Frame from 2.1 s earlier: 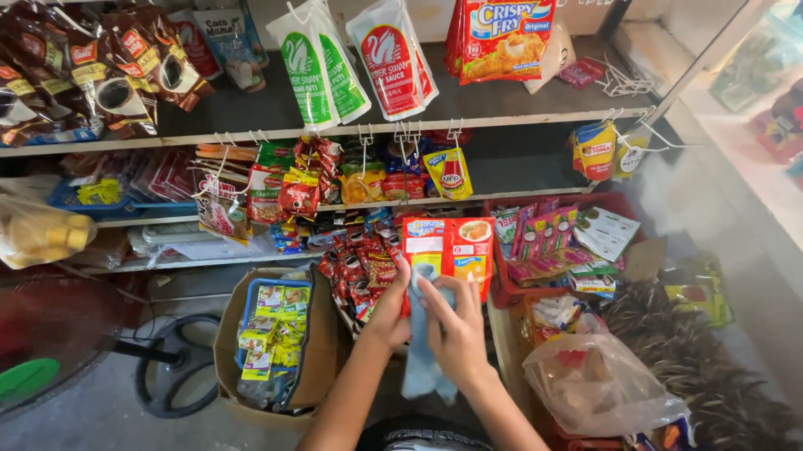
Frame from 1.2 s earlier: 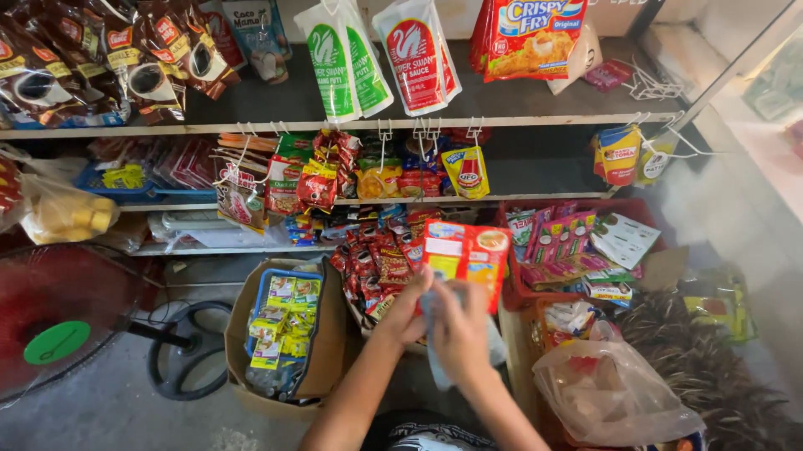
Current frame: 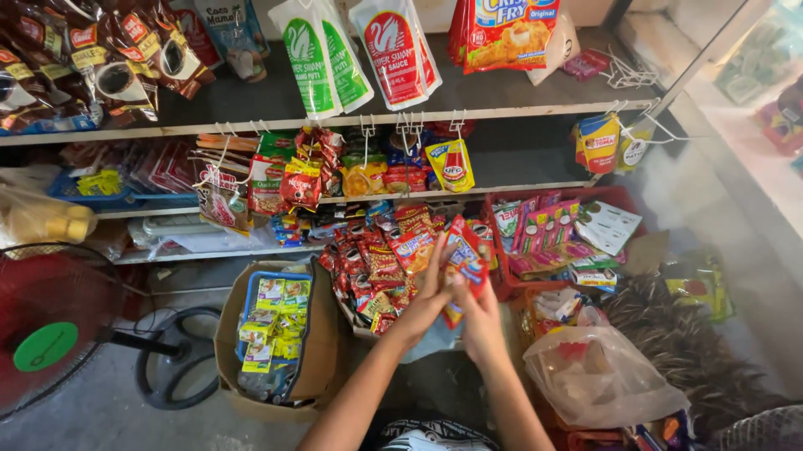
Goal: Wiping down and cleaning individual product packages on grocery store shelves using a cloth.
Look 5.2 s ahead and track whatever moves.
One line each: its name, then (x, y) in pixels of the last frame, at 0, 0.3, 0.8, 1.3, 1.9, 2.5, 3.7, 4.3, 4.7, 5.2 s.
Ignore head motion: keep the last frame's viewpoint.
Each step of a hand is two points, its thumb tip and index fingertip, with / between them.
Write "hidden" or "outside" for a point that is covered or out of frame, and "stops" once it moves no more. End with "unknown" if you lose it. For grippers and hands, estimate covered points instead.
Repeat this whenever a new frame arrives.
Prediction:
light blue cloth: (439, 333) (454, 351) (501, 293) (462, 317) (455, 332) (441, 294) (473, 311) (588, 130) (597, 127) (596, 134)
red Crispy Fry packet: (464, 261) (469, 278) (453, 269) (469, 265) (471, 275) (444, 262) (458, 220) (568, 8) outside outside
left hand: (458, 278)/(443, 235) (437, 275)/(423, 240) (426, 264)/(451, 263) (435, 263)/(459, 257) (439, 274)/(451, 265) (400, 253)/(440, 252) (430, 203)/(409, 169) outside outside outside
right hand: (460, 281)/(465, 260) (490, 284)/(477, 278) (510, 275)/(521, 244) (461, 274)/(467, 240) (456, 285)/(462, 250) (431, 289)/(432, 257) (494, 215)/(496, 223) outside outside outside

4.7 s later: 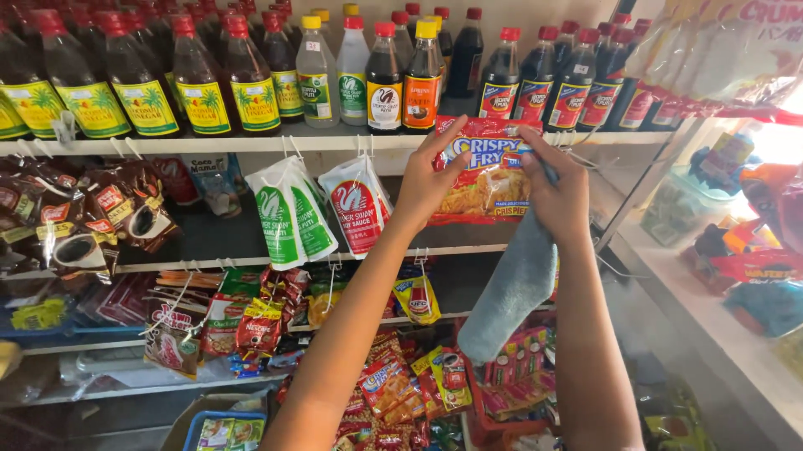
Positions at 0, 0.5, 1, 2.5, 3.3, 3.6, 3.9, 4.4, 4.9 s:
light blue cloth: (514, 282) (516, 286) (488, 283) (451, 354) outside outside outside outside outside
red Crispy Fry packet: (487, 170) (484, 169) (461, 183) (344, 224) stops
red Crispy Fry packet: (386, 387) (386, 387) (386, 387) (386, 387) (386, 387) (386, 387) (364, 373) (359, 370) (347, 375)
left hand: (473, 156)/(465, 116) (477, 158)/(468, 118) (453, 187)/(449, 146) (411, 324)/(403, 289) outside/(341, 447) (346, 450)/(348, 438) (366, 420)/(364, 397) (354, 410)/(354, 407) (335, 430)/(320, 427)
right hand: (523, 158)/(523, 130) (523, 158)/(520, 134) (486, 185)/(486, 163) (457, 287)/(459, 277) (402, 429)/(404, 416) (393, 441)/(399, 422) (383, 435)/(382, 409) (388, 426)/(390, 416) (394, 416)/(395, 412)

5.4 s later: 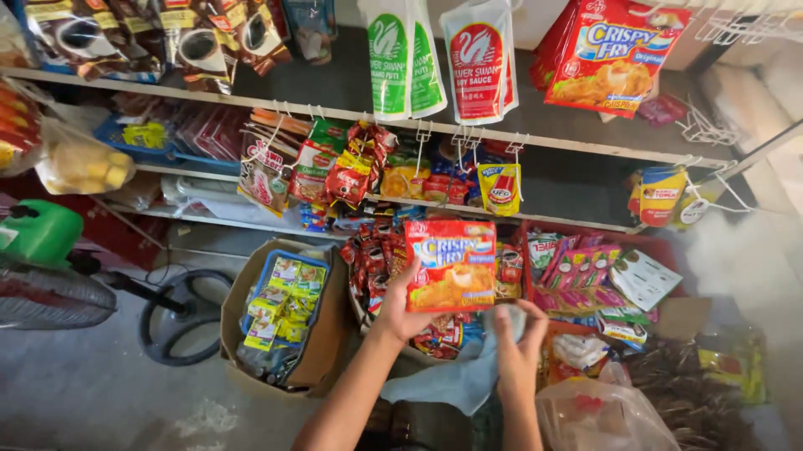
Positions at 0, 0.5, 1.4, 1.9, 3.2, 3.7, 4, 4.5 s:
light blue cloth: (462, 373) (449, 308) (474, 353) (446, 363) (445, 366) (438, 344) (461, 347) (462, 344)
red Crispy Fry packet: (450, 266) (480, 273) (476, 289) (469, 290) (479, 286) (470, 292) (465, 299) (461, 289)
left hand: (413, 259)/(446, 253) (425, 259)/(473, 274) (428, 266)/(479, 263) (421, 267)/(464, 263) (426, 279)/(467, 289) (420, 280)/(458, 290) (435, 282)/(468, 285) (419, 266)/(462, 267)
right hand: (497, 313)/(512, 302) (449, 311)/(450, 286) (504, 320)/(511, 284) (485, 321)/(486, 298) (455, 326)/(447, 296) (452, 323)/(444, 293) (494, 289)/(491, 256) (493, 297)/(494, 259)

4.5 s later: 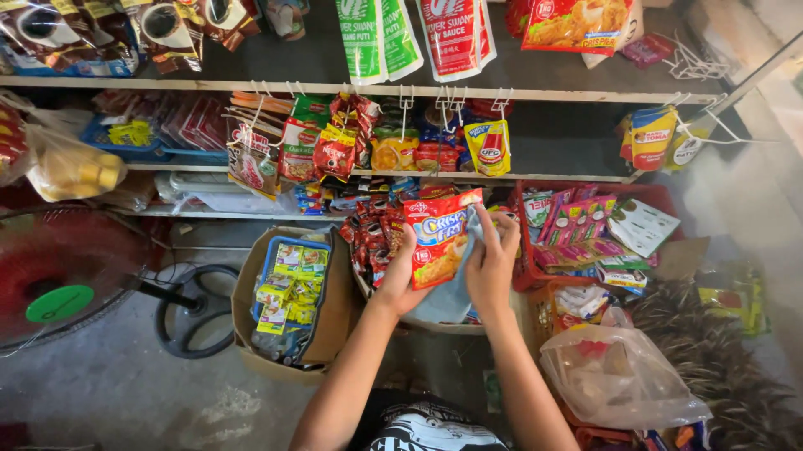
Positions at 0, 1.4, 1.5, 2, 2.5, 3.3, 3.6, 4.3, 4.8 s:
light blue cloth: (452, 294) (427, 326) (432, 324) (458, 350) (448, 282) (481, 297) (477, 287) (470, 292) (456, 270)
red Crispy Fry packet: (442, 238) (451, 252) (455, 262) (465, 257) (469, 242) (452, 243) (465, 242) (457, 247) (448, 243)
left hand: (403, 225)/(446, 222) (437, 235)/(452, 212) (424, 233)/(461, 214) (439, 264)/(450, 247) (428, 248)/(447, 252) (400, 235)/(450, 232) (429, 251)/(444, 241) (412, 236)/(450, 237) (402, 234)/(443, 232)
right hand: (478, 246)/(474, 208) (432, 260)/(463, 224) (439, 261)/(461, 230) (490, 264)/(480, 255) (447, 288)/(440, 257) (507, 263)/(507, 232) (446, 290)/(438, 263) (500, 249)/(500, 228) (462, 287)/(454, 263)

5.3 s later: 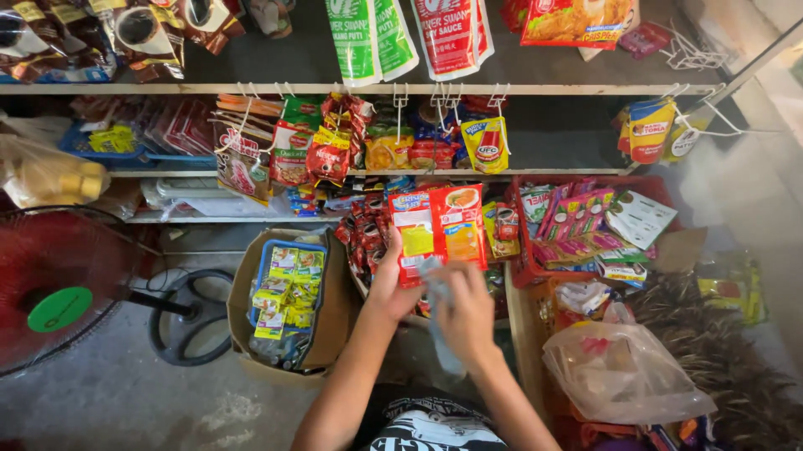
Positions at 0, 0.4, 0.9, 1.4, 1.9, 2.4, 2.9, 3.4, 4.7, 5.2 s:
light blue cloth: (442, 313) (456, 272) (443, 334) (492, 320) (482, 274) (474, 305) (471, 313) (454, 314) (553, 289) (692, 120)
red Crispy Fry packet: (439, 233) (454, 238) (461, 258) (463, 245) (470, 247) (460, 243) (468, 257) (460, 256) (567, 150) outside
left hand: (390, 231)/(431, 224) (420, 243)/(459, 238) (439, 252)/(446, 228) (432, 254)/(443, 237) (439, 252)/(454, 242) (425, 245)/(444, 236) (454, 296)/(466, 249) (439, 270)/(453, 245) (552, 183)/(546, 122) outside
right hand: (441, 293)/(435, 272) (455, 259)/(466, 254) (464, 273)/(465, 260) (529, 259)/(530, 254) (495, 266)/(501, 245) (491, 274)/(491, 251) (501, 249)/(504, 230) (486, 272)/(486, 249) (595, 193)/(603, 167) outside

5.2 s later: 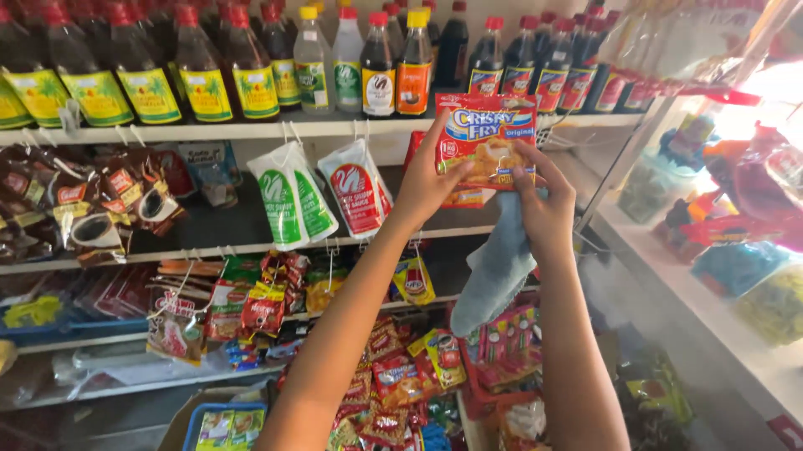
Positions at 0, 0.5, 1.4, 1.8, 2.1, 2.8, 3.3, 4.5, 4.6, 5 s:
light blue cloth: (497, 263) (495, 273) (488, 288) (473, 282) (446, 328) (399, 409) (454, 443) (439, 438) (435, 440) outside
red Crispy Fry packet: (486, 142) (481, 142) (461, 176) (449, 175) (447, 176) (447, 176) (447, 176) hidden hidden hidden
red Crispy Fry packet: (401, 380) (401, 380) (401, 380) (401, 380) (401, 380) (401, 380) (401, 380) (391, 387) (390, 387) (391, 400)
left hand: (474, 164)/(448, 107) (474, 165)/(445, 114) (452, 194)/(426, 152) (436, 208)/(423, 160) (421, 310)/(419, 277) (407, 415)/(404, 400) outside/(376, 447) (380, 410)/(373, 416) (379, 410)/(371, 418) (371, 427)/(369, 425)
right hand: (515, 167)/(520, 144) (511, 168)/(515, 149) (484, 194)/(485, 178) (473, 213)/(475, 188) (465, 270)/(468, 261) (402, 386)/(421, 365) (488, 421)/(488, 407) (398, 443)/(387, 404) (394, 438)/(390, 404) (410, 426)/(417, 417)

